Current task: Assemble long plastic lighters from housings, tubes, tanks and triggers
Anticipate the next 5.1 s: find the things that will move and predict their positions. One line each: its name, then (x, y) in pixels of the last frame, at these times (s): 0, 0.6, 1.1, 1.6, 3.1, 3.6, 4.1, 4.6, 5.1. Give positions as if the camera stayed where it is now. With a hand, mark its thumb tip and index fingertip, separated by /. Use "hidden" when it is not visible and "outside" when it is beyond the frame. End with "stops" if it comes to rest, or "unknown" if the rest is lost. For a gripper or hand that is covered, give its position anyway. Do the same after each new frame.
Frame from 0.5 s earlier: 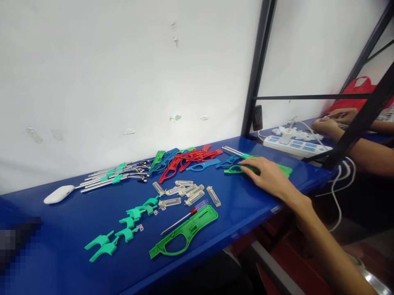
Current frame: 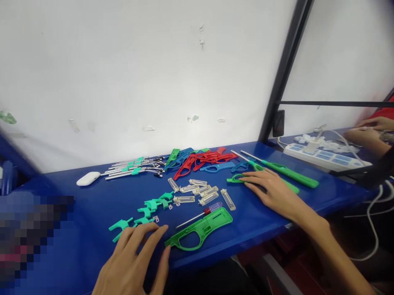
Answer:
metal tube with teal collar and wires: hidden hidden hidden hidden (149, 200) (147, 242) (145, 249) (149, 255) (151, 254)
left hand: (167, 245)/(170, 226) (144, 224)/(145, 212) (143, 223)/(142, 219) (135, 221)/(139, 211) (121, 243)/(130, 220) (138, 254)/(153, 232) (143, 250)/(156, 236) (146, 259)/(170, 241) (126, 281)/(167, 243)
right hand: (246, 184)/(237, 181) (245, 186)/(235, 178) (244, 186)/(237, 176) (217, 187)/(210, 183) (162, 191)/(166, 190) (174, 239)/(164, 207) (189, 227)/(182, 224) (194, 230)/(187, 236) (195, 236)/(190, 239)

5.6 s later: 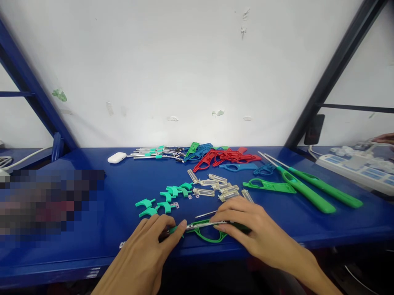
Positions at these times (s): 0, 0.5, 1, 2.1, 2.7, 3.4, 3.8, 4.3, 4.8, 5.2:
metal tube with teal collar and wires: (173, 230) (175, 226) (177, 226) (178, 226) (178, 226) (179, 225) (178, 225) (170, 221) stops
teal plastic trigger: hidden hidden hidden hidden hidden hidden hidden (171, 192) (196, 204) (213, 232)
left hand: (151, 240)/(188, 223) (147, 244)/(189, 222) (153, 237)/(188, 223) (154, 241)/(190, 222) (153, 242)/(191, 223) (155, 241)/(191, 224) (158, 241)/(187, 223) (173, 193)/(173, 181) (195, 209)/(193, 200) (189, 226)/(211, 227)
right hand: (217, 226)/(210, 225) (216, 226)/(212, 226) (215, 226)/(211, 226) (219, 227)/(216, 221) (224, 220)/(221, 217) (229, 224)/(224, 223) (229, 227)/(229, 229) (230, 227)/(228, 229) (230, 224)/(228, 226) (230, 222)/(230, 224)

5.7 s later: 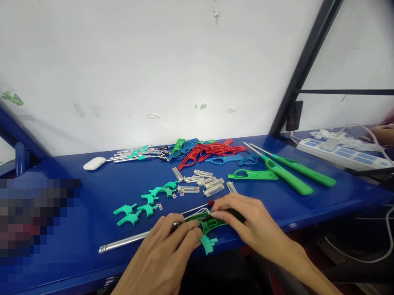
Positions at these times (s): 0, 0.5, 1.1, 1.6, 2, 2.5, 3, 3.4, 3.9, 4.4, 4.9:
metal tube with teal collar and wires: (137, 238) (137, 238) (137, 238) (137, 238) (137, 238) (140, 232) (142, 228) (143, 227) (146, 227) (143, 227) (138, 230)
teal plastic trigger: (207, 243) (206, 244) (202, 236) (195, 225) (198, 224) (200, 224) (198, 222) (201, 224) (204, 228) (204, 225) (199, 223)
left hand: (181, 240)/(203, 235) (185, 243)/(201, 244) (188, 234)/(199, 232) (166, 234)/(191, 220) (171, 228)/(193, 220) (185, 223)/(196, 221) (183, 224)/(195, 221) (185, 225)/(198, 221) (177, 228)/(202, 224) (185, 222)/(201, 224) (186, 215)/(194, 220)
right hand: (215, 213)/(213, 217) (214, 212)/(213, 216) (214, 213)/(213, 217) (213, 216)/(213, 219) (213, 220)/(213, 221) (213, 222)/(214, 223) (213, 216)/(216, 219) (213, 223)/(214, 225) (214, 221)/(214, 230) (213, 221)/(215, 224) (214, 214)/(209, 217)

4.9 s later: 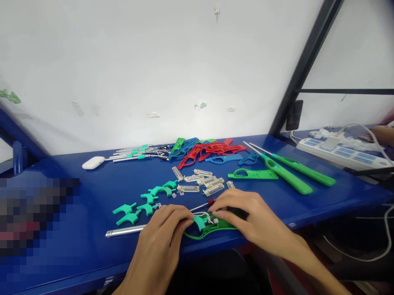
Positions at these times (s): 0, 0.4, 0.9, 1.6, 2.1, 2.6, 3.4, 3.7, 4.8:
screwdriver with red and purple handle: (205, 205) (204, 205) (203, 206) (203, 205) (203, 197) stops
left hand: (185, 214)/(194, 219) (184, 214)/(194, 220) (183, 214)/(192, 220) (183, 214)/(191, 219) (184, 214)/(195, 220) (180, 215)/(197, 219) (181, 216)/(197, 216) (192, 227)/(200, 221) (193, 227)/(202, 222)
right hand: (214, 213)/(209, 217) (209, 216)/(209, 223) (207, 218)/(210, 221) (206, 215)/(207, 216) (219, 223)/(214, 219) (218, 225)/(216, 225) (219, 225)/(216, 226) (219, 226)/(217, 226) (219, 231)/(215, 230)

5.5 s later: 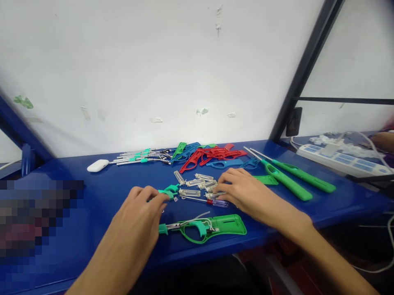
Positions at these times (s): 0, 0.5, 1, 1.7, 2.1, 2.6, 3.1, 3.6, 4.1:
clear plastic fuel tank: (204, 177) (204, 177) (201, 171) (189, 180) (188, 175) (191, 170) (192, 169) (190, 172) (189, 173)
small metal valve lever: hidden (162, 209) (166, 197) (173, 174) (172, 173) (175, 173) (178, 177) (175, 177) (175, 176)
left hand: (163, 202)/(172, 205) (157, 205)/(162, 207) (164, 196)/(164, 205) (171, 165)/(169, 170) (171, 164)/(169, 168) (174, 167)/(174, 169) (177, 169)/(174, 178) (176, 166)/(174, 183) (172, 171)/(173, 183)
right hand: (219, 195)/(215, 196) (227, 178)/(216, 183) (209, 169)/(203, 172) (190, 183)/(188, 182) (187, 180)/(182, 174) (189, 174)/(181, 168) (191, 173)/(183, 169) (190, 176)/(182, 171) (196, 172)/(180, 167)

